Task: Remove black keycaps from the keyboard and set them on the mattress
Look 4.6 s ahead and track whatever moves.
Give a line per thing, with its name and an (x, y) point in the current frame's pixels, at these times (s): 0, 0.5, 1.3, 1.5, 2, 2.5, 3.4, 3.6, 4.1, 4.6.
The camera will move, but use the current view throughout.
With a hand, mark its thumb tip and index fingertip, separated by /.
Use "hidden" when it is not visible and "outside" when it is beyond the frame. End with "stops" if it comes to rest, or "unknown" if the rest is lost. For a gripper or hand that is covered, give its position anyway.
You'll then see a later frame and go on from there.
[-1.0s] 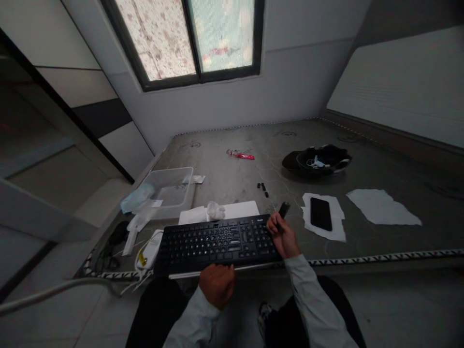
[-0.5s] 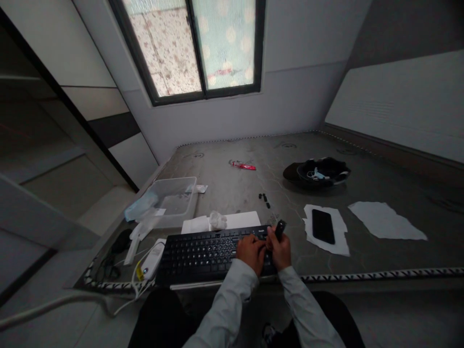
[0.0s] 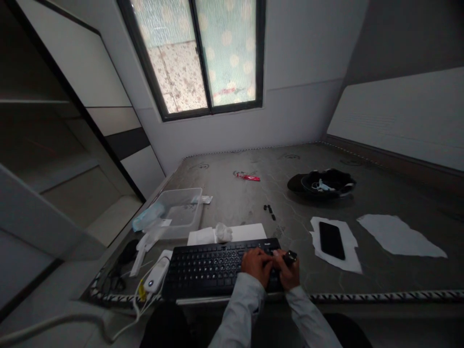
black keycap puller brush: (286, 258) (273, 252) stops
left hand: (272, 262)/(274, 261) (257, 252)/(262, 250) (255, 251)/(258, 246) stops
right hand: (275, 251)/(279, 265) (268, 251)/(268, 252) (264, 252)/(261, 247) (265, 251)/(262, 247) (267, 252)/(260, 245) (268, 253)/(260, 245) (267, 251)/(261, 248) (267, 252)/(260, 247) stops

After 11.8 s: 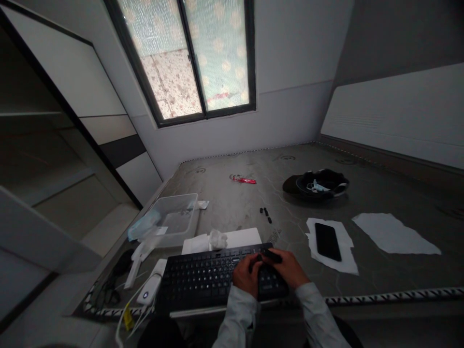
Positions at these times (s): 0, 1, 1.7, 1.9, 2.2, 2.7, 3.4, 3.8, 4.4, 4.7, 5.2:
black keycap puller brush: (272, 256) (270, 254) (271, 217) (269, 212) (266, 207) (264, 208) (265, 208) (272, 204) (301, 217) (306, 242) (292, 255)
left hand: (258, 262)/(258, 256) (257, 263)/(258, 253) (259, 264)/(264, 262) (260, 263)/(265, 263) (258, 259)/(265, 263) (259, 262)/(265, 263) (258, 263)/(265, 263) (258, 262)/(265, 264) (276, 275)/(271, 264) (269, 271)/(272, 270) (266, 273)/(273, 275)
right hand: (263, 258)/(260, 254) (261, 258)/(262, 255) (266, 220)/(269, 220) (265, 216)/(268, 215) (264, 211)/(267, 211) (263, 211)/(266, 211) (264, 211)/(267, 211) (269, 207)/(272, 208) (293, 214)/(290, 220) (303, 236)/(300, 247) (288, 252)/(285, 263)

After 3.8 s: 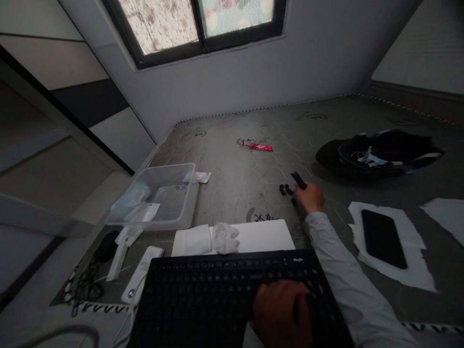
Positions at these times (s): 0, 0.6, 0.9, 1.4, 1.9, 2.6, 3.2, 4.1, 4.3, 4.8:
black keycap puller brush: (299, 182) (398, 224) (444, 298) (402, 323) (378, 308) (348, 314) outside (327, 310) (332, 307) (332, 305)
left hand: (294, 292)/(307, 295) (329, 320)/(320, 297) (319, 316)/(324, 311) (312, 316)/(323, 318) (311, 316)/(322, 315) (309, 309)/(313, 307) (310, 307)/(313, 301) (299, 298)/(303, 291) (301, 301)/(308, 291) (304, 301)/(307, 285)
right hand: (295, 185)/(297, 187) (385, 218)/(360, 222) (450, 293)/(408, 296) (401, 323)/(370, 323) (367, 309)/(351, 313) (326, 316)/(325, 323) (364, 342)/(347, 344) (314, 308)/(303, 288) (316, 307)/(307, 288) (320, 307)/(306, 286)

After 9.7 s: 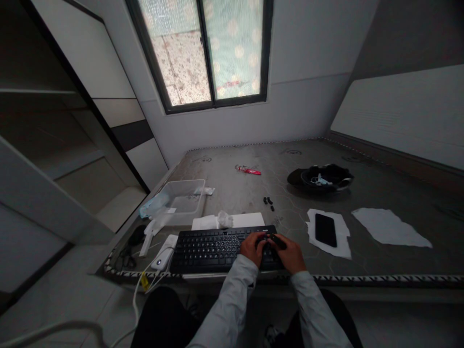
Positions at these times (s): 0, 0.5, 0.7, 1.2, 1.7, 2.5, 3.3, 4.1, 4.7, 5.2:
black keycap puller brush: (278, 242) (278, 241) (278, 242) (278, 243) (301, 234) (271, 200) (269, 200) (272, 201) (269, 202) (265, 203)
black keycap: hidden hidden hidden hidden (288, 233) (268, 205) (268, 205) (271, 207) (268, 206) (263, 209)
left hand: (263, 241)/(266, 235) (263, 242)/(264, 237) (264, 242)/(264, 237) (265, 245)/(266, 238) (264, 245)/(267, 242) (266, 247)/(270, 244) (269, 250)/(273, 247) (266, 249)/(271, 246) (266, 243)/(272, 247) (264, 241)/(271, 246)
right hand: (269, 240)/(268, 238) (270, 241)/(268, 237) (270, 241)/(268, 237) (268, 240)/(270, 238) (288, 234)/(292, 235) (268, 204)/(273, 205) (268, 203)/(273, 205) (271, 204)/(275, 206) (267, 203)/(273, 206) (264, 207)/(268, 209)

